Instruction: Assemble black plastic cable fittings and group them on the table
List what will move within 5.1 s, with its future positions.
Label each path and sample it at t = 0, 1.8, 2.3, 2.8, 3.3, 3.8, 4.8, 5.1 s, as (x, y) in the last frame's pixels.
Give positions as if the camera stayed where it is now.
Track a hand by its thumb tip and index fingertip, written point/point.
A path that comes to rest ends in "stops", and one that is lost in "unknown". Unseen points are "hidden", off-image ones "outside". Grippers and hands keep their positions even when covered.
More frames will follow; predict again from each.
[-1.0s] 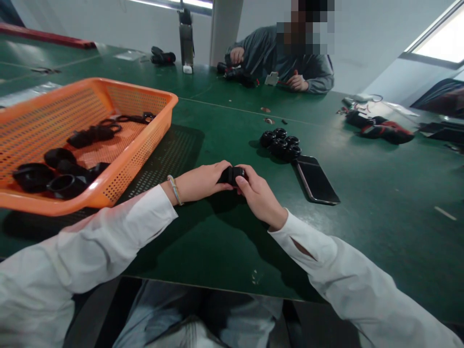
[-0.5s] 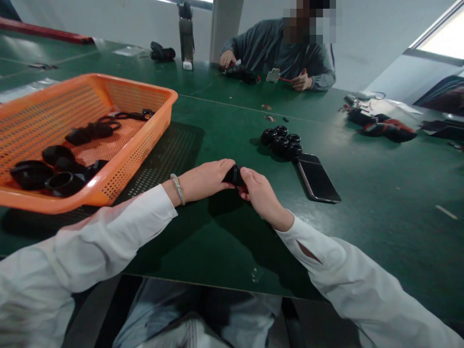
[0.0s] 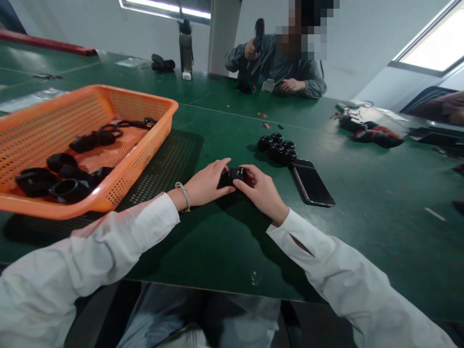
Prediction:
black plastic cable fitting: (235, 176) (281, 147) (277, 150) stops
black threaded fitting body: hidden hidden hidden hidden hidden hidden (218, 179) (212, 169)
left hand: (232, 188)/(230, 162) (231, 183)/(221, 180) (136, 170)/(131, 171) unknown
right hand: (233, 181)/(235, 171) (271, 153)/(287, 142) (269, 157)/(278, 144) (269, 158)/(277, 145) (269, 159)/(277, 145) (268, 159)/(276, 145) (227, 176)/(223, 165) (230, 176)/(230, 157)

